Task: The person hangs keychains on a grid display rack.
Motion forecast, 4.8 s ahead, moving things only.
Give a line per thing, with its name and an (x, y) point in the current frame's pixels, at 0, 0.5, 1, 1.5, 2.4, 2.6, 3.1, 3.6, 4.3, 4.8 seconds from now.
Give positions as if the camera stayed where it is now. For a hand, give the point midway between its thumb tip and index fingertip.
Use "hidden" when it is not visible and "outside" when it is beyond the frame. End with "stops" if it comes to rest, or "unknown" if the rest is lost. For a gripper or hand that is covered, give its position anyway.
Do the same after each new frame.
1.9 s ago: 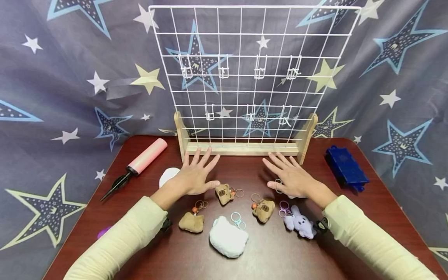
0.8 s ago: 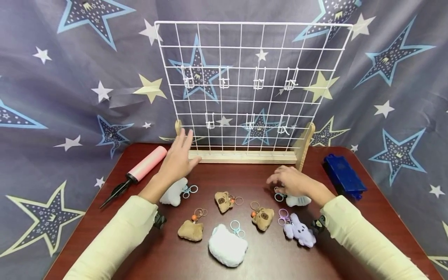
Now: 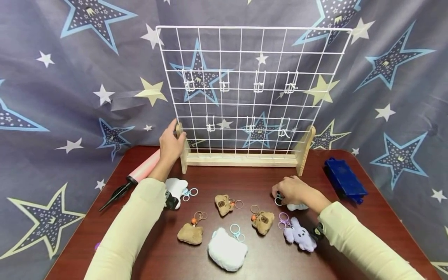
white cat plush keychain: (298, 206) (298, 206) (298, 206) (301, 206) (278, 184) (279, 175) (287, 142) (290, 121) (288, 117) (284, 116)
right hand: (274, 200) (274, 199) (278, 197) (281, 194) (278, 169) (281, 157) (290, 121) (293, 100) (293, 96) (295, 106)

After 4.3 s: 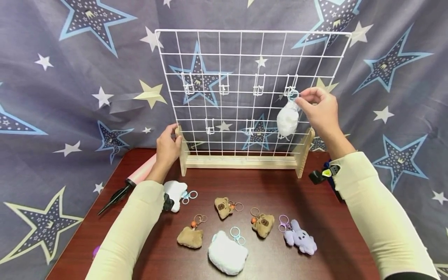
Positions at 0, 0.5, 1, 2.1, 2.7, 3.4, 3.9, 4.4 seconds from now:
right hand: (293, 99) (294, 108) (297, 124) (278, 189) (277, 214) (280, 217) (283, 214) (282, 210)

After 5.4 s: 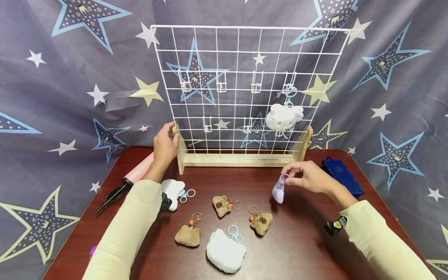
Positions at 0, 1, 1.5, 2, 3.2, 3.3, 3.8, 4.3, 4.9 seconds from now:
purple plush keychain: (279, 191) (274, 161) (266, 149) (262, 128) (257, 112) (255, 110) stops
right hand: (279, 178) (273, 148) (267, 131) (262, 108) (257, 90) (258, 92) (260, 101) (260, 122) (259, 153)

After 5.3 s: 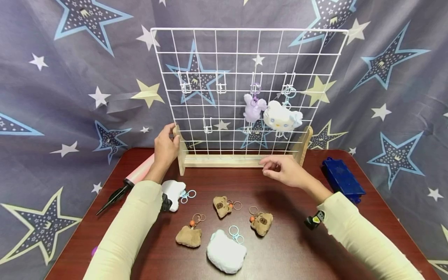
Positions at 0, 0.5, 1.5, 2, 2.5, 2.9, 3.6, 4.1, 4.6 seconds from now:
brown capybara plush keychain: (262, 224) (262, 224) (262, 224) (262, 224) (262, 224) (262, 223) (262, 217) (254, 199) (249, 186)
right hand: (256, 169) (251, 184) (249, 206) (249, 208) (250, 210) (252, 207) (254, 194) (252, 184) (248, 170)

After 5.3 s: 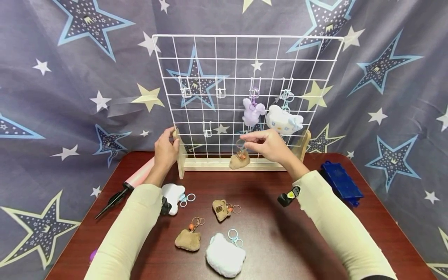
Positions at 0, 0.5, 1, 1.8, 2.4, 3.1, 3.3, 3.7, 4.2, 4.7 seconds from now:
brown capybara plush keychain: (239, 161) (233, 139) (223, 122) (219, 118) stops
right hand: (238, 141) (230, 118) (221, 98) (223, 101) (226, 127) (229, 159) (229, 167) (228, 178) (231, 194) (232, 207)

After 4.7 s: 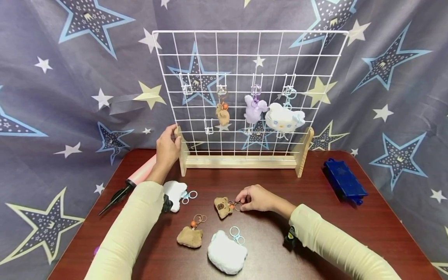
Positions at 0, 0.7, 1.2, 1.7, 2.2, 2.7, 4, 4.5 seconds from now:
brown capybara plush keychain: (223, 207) (224, 207) (223, 206) (223, 206) (231, 201) (231, 192) (200, 152) (192, 134)
right hand: (234, 205) (235, 206) (234, 204) (230, 196) (229, 186) (226, 177) (197, 130) (186, 110)

